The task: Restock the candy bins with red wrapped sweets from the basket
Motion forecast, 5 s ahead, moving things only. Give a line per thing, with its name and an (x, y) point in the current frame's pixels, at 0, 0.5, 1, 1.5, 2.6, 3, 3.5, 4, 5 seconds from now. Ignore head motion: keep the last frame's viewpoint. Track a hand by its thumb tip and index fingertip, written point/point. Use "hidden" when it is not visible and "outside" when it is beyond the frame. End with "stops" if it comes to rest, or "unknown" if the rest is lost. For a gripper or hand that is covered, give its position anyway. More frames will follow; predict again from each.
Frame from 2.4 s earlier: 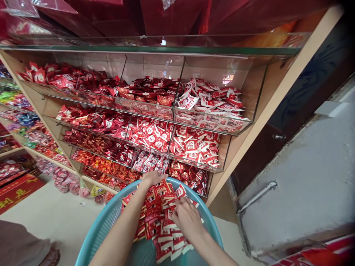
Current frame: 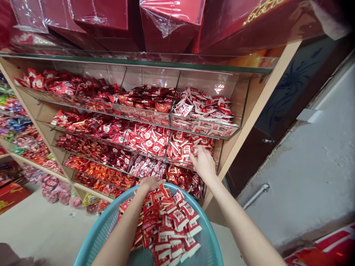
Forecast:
red sweet packet with white ends: hidden (189, 150) (182, 184) (174, 194) stops
right hand: (191, 154)/(193, 149) (190, 149)/(189, 145) (187, 182)/(184, 177) (178, 195)/(173, 195) (204, 163)/(200, 164) (200, 162)/(197, 159) (190, 203)/(184, 200) (193, 207)/(189, 209) (206, 168)/(205, 171)

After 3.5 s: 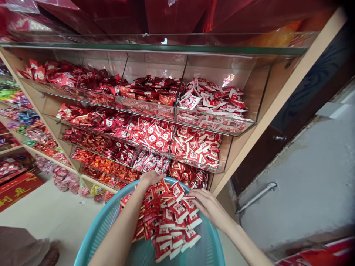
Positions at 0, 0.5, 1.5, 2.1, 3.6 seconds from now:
teal plastic basket: (150, 236) (150, 238) (151, 238) (150, 239) (144, 244)
right hand: (194, 201)/(187, 198) (197, 205)/(193, 207) (212, 165)/(211, 169) (208, 162)/(211, 161) (172, 218)/(171, 216)

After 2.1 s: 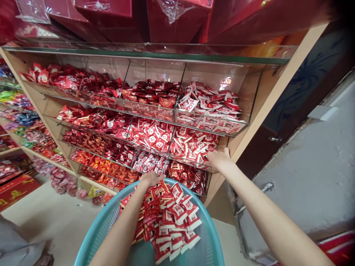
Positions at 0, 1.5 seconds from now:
teal plastic basket: (150, 237) (144, 242)
right hand: (206, 162)/(209, 161) (172, 215)/(171, 213)

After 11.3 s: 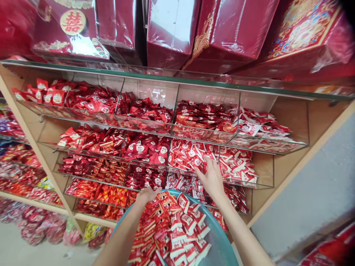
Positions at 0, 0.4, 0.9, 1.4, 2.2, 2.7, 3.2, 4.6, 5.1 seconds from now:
teal plastic basket: (171, 239) (169, 237) (171, 238) (173, 245) (174, 247) (174, 244) (170, 235) (170, 243) (173, 245)
red sweet packet with round white logo: hidden hidden (207, 161) outside outside stops
red sweet packet with round white logo: hidden hidden hidden hidden hidden hidden hidden (188, 177) (158, 251)
right hand: (197, 167)/(202, 158) (191, 163)/(197, 156) (207, 160)/(205, 155) (149, 259)/(150, 261) (154, 256)/(153, 246) outside (144, 263)/(140, 262) (196, 179)/(193, 177) (167, 243)/(161, 244)

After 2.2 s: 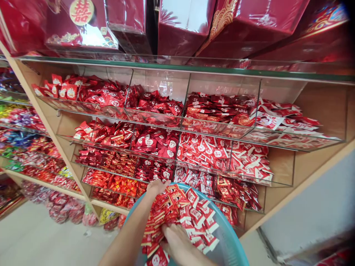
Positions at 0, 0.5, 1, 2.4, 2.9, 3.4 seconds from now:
teal plastic basket: (182, 236) (182, 234) (179, 226) (178, 232) (181, 235) (181, 238)
red sweet packet with round white logo: hidden hidden hidden (198, 172) (167, 239) (160, 251)
right hand: (164, 243)/(162, 234) (153, 260)/(150, 265) (155, 248)/(151, 247) (207, 173)/(203, 171) (176, 232)/(170, 233) (175, 256)/(175, 258)

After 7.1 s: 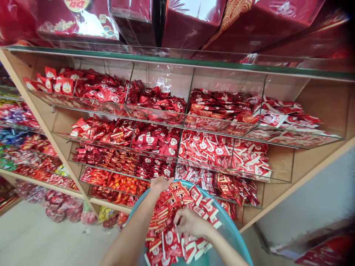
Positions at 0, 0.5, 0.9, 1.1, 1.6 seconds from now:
right hand: (177, 232)/(176, 225) (191, 162)/(191, 158) (187, 149)/(189, 137) (195, 147)/(199, 137) (226, 169)/(216, 168)

